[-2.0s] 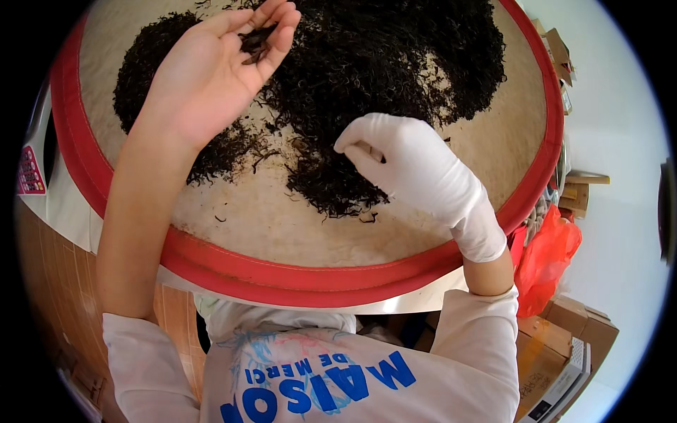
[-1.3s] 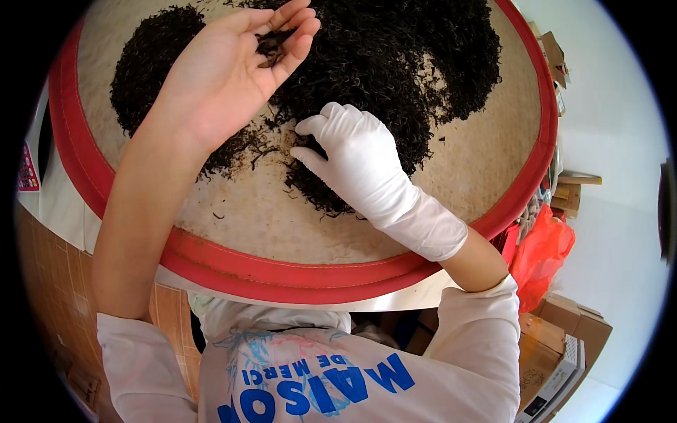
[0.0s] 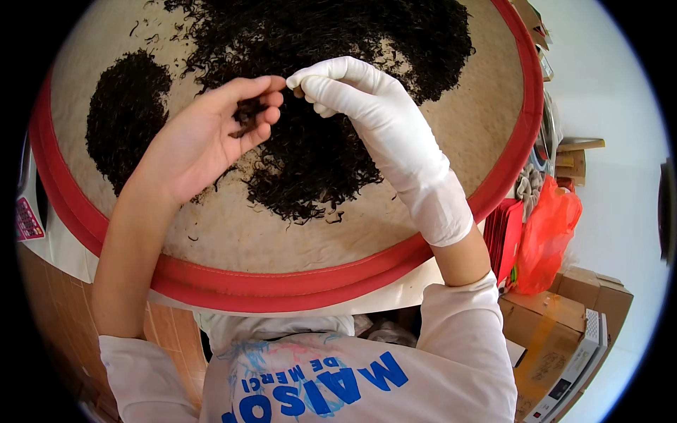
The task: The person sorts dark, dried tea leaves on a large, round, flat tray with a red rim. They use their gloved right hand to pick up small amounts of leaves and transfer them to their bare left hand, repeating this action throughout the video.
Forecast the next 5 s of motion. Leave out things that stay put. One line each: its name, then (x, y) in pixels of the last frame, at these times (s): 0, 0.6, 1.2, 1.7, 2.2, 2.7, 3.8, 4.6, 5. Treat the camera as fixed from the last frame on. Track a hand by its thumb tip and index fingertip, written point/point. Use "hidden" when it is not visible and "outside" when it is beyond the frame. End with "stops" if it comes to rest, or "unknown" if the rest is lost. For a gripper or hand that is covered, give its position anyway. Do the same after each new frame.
small bunch of brownish tea leaves: (248, 113) (234, 104) (229, 91) (226, 91) (229, 91) (252, 117) (258, 125) (249, 113) (255, 118)
left hand: (258, 80)/(278, 87) (233, 67)/(261, 68) (223, 60)/(251, 54) (222, 57)/(248, 51) (223, 58)/(249, 51) (255, 77)/(282, 82) (263, 86)/(288, 95) (245, 74)/(285, 73) (261, 85)/(292, 81)
right hand: (307, 89)/(300, 88) (284, 133)/(277, 126) (263, 191)/(274, 190) (273, 159)/(277, 152) (266, 190)/(274, 186) (303, 111)/(303, 110) (309, 103)/(297, 94) (308, 143)/(304, 130) (310, 112)/(319, 107)

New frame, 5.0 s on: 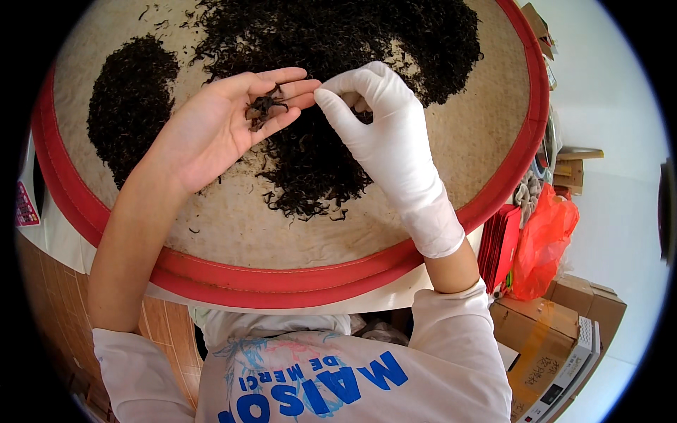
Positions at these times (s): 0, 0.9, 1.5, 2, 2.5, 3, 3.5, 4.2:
small bunch of brownish tea leaves: (263, 108) (255, 112) (246, 105) (247, 105) (247, 107) (251, 110) (265, 131) (265, 128)
dark twisted tea leaf strand: hidden hidden (304, 125) (319, 99) (331, 101) (336, 104) (323, 97) (317, 97)
left hand: (272, 75)/(303, 73) (269, 76)/(299, 74) (253, 67)/(286, 67) (257, 67)/(285, 63) (256, 69)/(289, 70) (264, 73)/(293, 72) (285, 92)/(313, 103) (294, 92)/(303, 101)
right hand: (320, 105)/(330, 101) (344, 100)/(344, 83) (317, 131)/(318, 121) (340, 94)/(313, 94) (333, 108)/(326, 96) (341, 95)/(327, 91) (339, 88)/(328, 86) (337, 87)/(327, 88)

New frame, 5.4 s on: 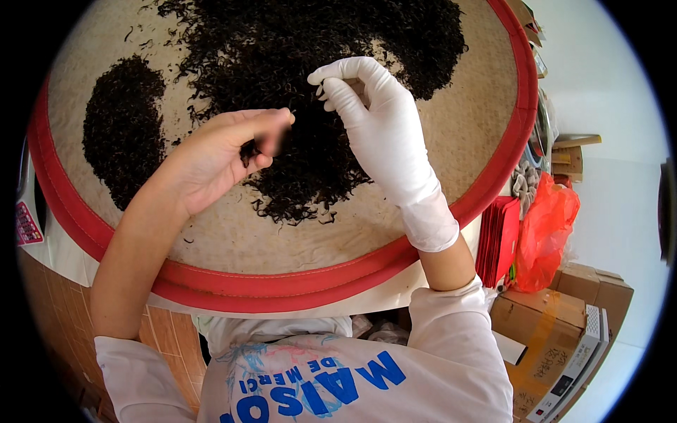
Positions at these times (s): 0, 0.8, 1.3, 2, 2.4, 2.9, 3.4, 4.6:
small bunch of brownish tea leaves: (250, 151) (252, 146) (252, 152) (260, 145) (234, 117) (235, 119) (236, 120) (159, 72)
dark twisted tea leaf strand: (314, 93) (299, 99) (298, 110) hidden hidden hidden hidden hidden
left hand: (284, 108)/(290, 128) (282, 105)/(296, 121) (287, 113)/(300, 131) (263, 103)/(285, 124) (243, 82)/(263, 85) (245, 82)/(266, 85) (245, 85)/(267, 89) (149, 38)/(173, 16)
right hand: (329, 84)/(321, 80) (319, 91)/(313, 87) (310, 97)/(305, 95) (292, 121)/(278, 110) (329, 169)/(335, 166) (329, 185)/(329, 180) (354, 139)/(318, 144) (278, 131)/(282, 43)

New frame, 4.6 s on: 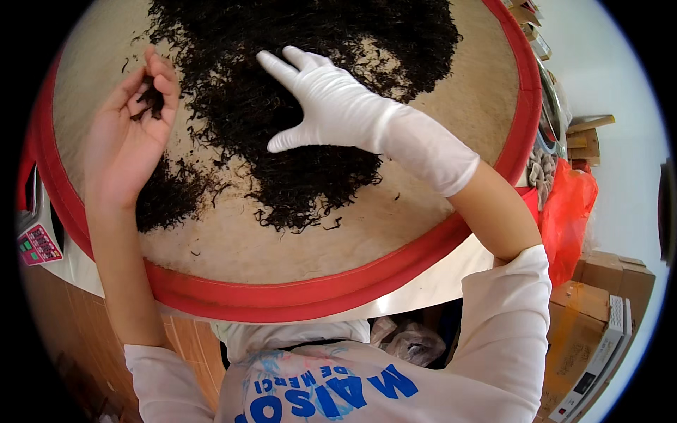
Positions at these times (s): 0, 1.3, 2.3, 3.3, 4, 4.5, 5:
small bunch of brownish tea leaves: (150, 102) (173, 108) (204, 122) (234, 132) (229, 133) (253, 139) (232, 132)
left hand: (136, 72)/(153, 49) (164, 80)/(186, 63) (199, 91)/(223, 83) (229, 98)/(261, 96) (227, 97)/(255, 94) (245, 99)/(282, 100) (226, 97)/(256, 95)
right hand: (274, 142)/(267, 56) (318, 108)/(321, 107) (317, 63)/(288, 62) (314, 137)/(312, 126) (330, 75)/(311, 89) (298, 100)/(287, 80) (326, 122)/(328, 112)

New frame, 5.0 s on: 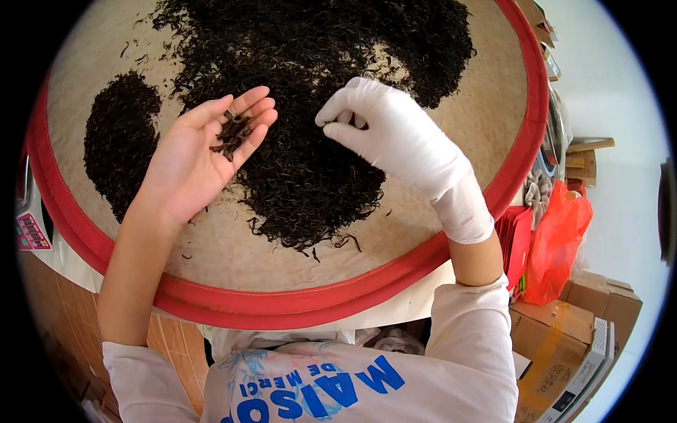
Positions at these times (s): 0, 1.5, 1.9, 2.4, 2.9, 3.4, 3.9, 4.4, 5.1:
small bunch of brownish tea leaves: (233, 133) (208, 115) (203, 111) (247, 142) (186, 105) stops
left hand: (229, 95)/(262, 95) (201, 83)/(232, 68) (193, 81)/(227, 70) (243, 96)/(279, 101) (171, 75)/(208, 55) stops
right hand: (333, 131)/(335, 121) (315, 140)/(308, 132) (333, 95)/(317, 105) (338, 75)/(339, 65) (359, 81)/(349, 76) (300, 158)/(286, 109) (336, 103)/(324, 77) (333, 174)/(317, 110) (329, 118)/(321, 100)

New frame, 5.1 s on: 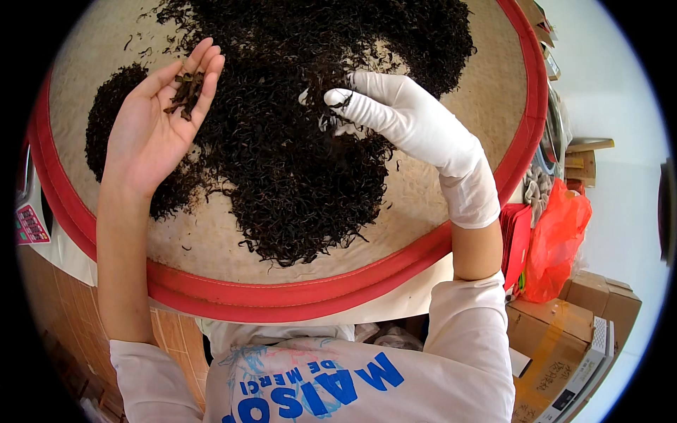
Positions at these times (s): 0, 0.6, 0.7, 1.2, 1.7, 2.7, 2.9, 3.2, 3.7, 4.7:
small bunch of brownish tea leaves: (185, 93) (185, 94) (186, 93) (183, 97) (180, 94) (184, 97) (180, 96) (185, 97) (186, 98) (198, 104)
handful of dark tea leaves: hidden hidden hidden (341, 166) (340, 119) hidden hidden hidden hidden hidden
left hand: (174, 66)/(207, 45) (175, 66)/(207, 45) (175, 66)/(208, 44) (170, 68)/(206, 49) (166, 65)/(203, 43) (171, 69)/(207, 48) (168, 67)/(205, 46) (171, 68)/(207, 49) (175, 68)/(206, 48) (191, 73)/(223, 58)
right hand: (329, 108)/(321, 93) (329, 120)/(317, 99) (337, 136)/(334, 92) (352, 188)/(332, 123) (343, 72)/(334, 91) (315, 96)/(308, 59) (315, 88)/(312, 72) (336, 72)/(304, 77) (336, 67)/(300, 82) (318, 150)/(332, 140)

